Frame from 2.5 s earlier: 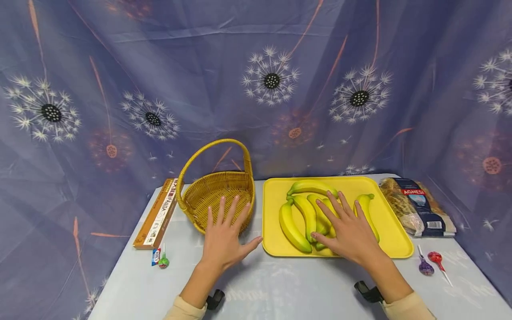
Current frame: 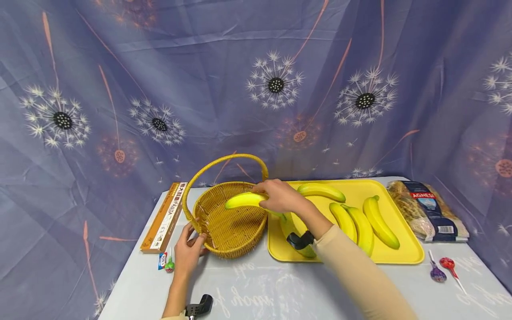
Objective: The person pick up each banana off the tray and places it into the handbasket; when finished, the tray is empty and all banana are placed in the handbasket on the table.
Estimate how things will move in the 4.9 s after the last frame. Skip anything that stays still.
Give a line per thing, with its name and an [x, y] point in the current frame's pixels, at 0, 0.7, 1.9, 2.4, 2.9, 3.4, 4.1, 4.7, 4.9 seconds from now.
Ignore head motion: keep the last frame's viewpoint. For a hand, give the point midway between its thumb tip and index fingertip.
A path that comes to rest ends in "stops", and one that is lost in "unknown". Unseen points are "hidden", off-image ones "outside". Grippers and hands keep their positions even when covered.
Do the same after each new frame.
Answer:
yellow banana: [255, 200] [227, 206] [228, 205] [227, 203] [226, 203] [221, 208] stops
right hand: [254, 198] [226, 205] [228, 206] [225, 204] [223, 205] [229, 201] [278, 199] [305, 214] [307, 216]

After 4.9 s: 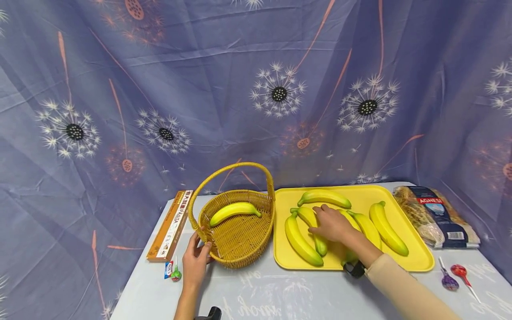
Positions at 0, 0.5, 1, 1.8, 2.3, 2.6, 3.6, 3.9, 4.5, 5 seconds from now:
yellow banana: [315, 228] [317, 221] [304, 210] [265, 205] [242, 208] [235, 214] [232, 219] [232, 220] [231, 220] [227, 224]
right hand: [313, 222] [316, 216] [300, 209] [265, 206] [242, 208] [233, 210] [233, 217] [234, 216] [231, 217] [240, 209]

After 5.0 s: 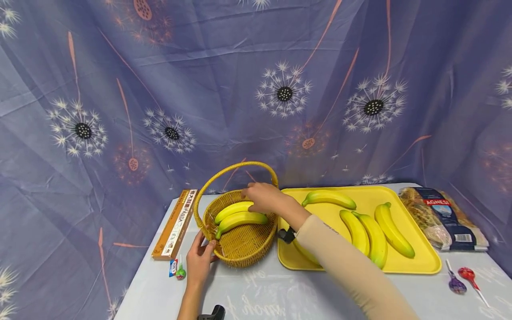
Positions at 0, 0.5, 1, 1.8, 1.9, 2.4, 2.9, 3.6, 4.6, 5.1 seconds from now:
yellow banana: [304, 250] [304, 250] [303, 246] [297, 234] [298, 234] [289, 220] [255, 211] [238, 222] [239, 229] [240, 229]
right hand: [244, 208] [284, 223] [299, 241] [300, 233] [300, 233] [290, 223] [257, 213] [243, 222] [242, 229] [241, 231]

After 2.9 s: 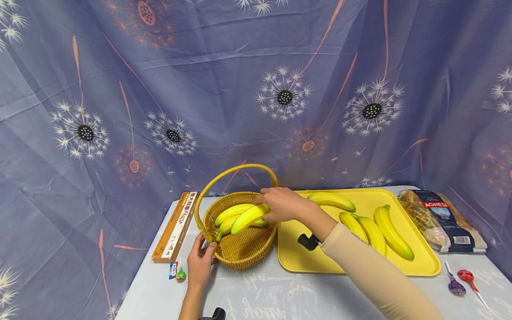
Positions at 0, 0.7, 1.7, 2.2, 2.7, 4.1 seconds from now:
yellow banana: [256, 212] [239, 223] [239, 231] [240, 230] [244, 230] [239, 231]
right hand: [258, 215] [244, 224] [243, 231] [242, 232] [263, 213] [245, 236]

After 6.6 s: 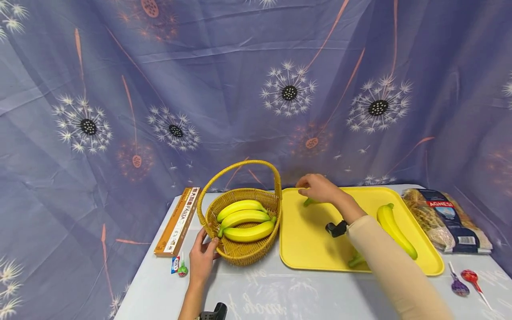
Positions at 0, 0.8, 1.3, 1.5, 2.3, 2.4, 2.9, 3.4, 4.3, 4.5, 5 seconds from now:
yellow banana: [249, 234] [249, 234] [249, 234] [249, 234] [249, 234] [249, 234] hidden hidden [237, 232] [236, 232] [245, 233]
yellow banana: [314, 200] [327, 195] [313, 195] [304, 196] [241, 217] [240, 221] [236, 237] [236, 247] [241, 246] stops
right hand: [297, 191] [325, 194] [314, 198] [304, 200] [240, 218] [238, 222] [238, 240] [240, 248] [251, 242] [244, 243] [239, 240]

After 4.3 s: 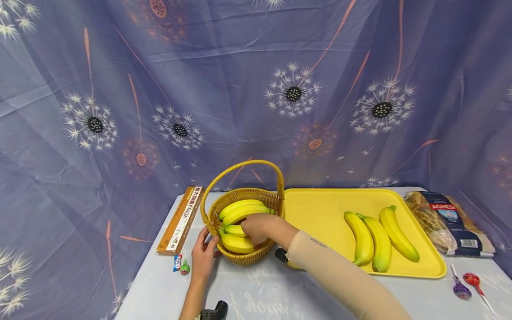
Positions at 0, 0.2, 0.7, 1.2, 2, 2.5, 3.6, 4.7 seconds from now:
yellow banana: [363, 238] [363, 238] [363, 238] [363, 238] [363, 238] [363, 241] [297, 218] [269, 216]
right hand: [254, 241] [246, 242] [241, 239] [268, 206] [346, 216] [353, 228] [283, 204] [256, 199]

